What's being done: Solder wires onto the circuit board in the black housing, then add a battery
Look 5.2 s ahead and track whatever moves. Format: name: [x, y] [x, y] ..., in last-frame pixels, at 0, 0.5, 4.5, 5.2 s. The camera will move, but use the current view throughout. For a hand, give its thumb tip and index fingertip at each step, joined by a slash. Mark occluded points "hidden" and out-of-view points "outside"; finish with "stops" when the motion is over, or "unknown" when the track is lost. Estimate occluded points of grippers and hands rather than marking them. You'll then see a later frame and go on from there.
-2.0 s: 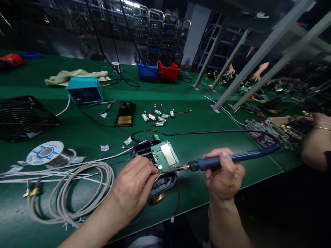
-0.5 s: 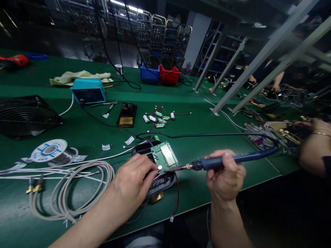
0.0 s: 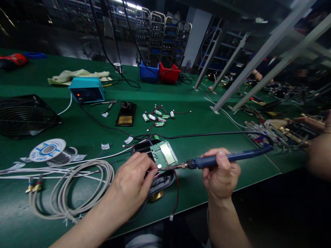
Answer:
green battery with plug lead: hidden hidden [216, 133] [226, 188]
left hand: [154, 167]/[154, 171] [154, 166]/[154, 172] [131, 179]/[132, 167] unknown
right hand: [219, 150]/[206, 157] [220, 149]/[208, 155] [209, 122]/[208, 120] [230, 155]/[228, 145]

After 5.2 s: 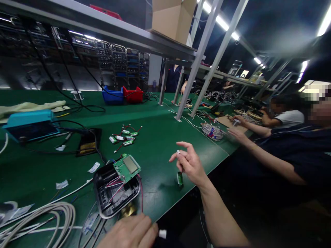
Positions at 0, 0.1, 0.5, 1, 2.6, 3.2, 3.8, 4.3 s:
green battery with plug lead: [180, 178] [178, 183] hidden hidden [155, 173] [152, 176] [142, 176] [139, 181]
red and black lead with white connector: [141, 198] [141, 197] [141, 191] [140, 191] [154, 214] hidden hidden [127, 234]
right hand: [178, 152]/[177, 145] [175, 159]/[176, 157] [160, 188]/[157, 189] [153, 203]/[156, 205] [163, 163]/[159, 169] [153, 175]/[150, 175] [151, 182]/[146, 181] [147, 187]/[140, 185]

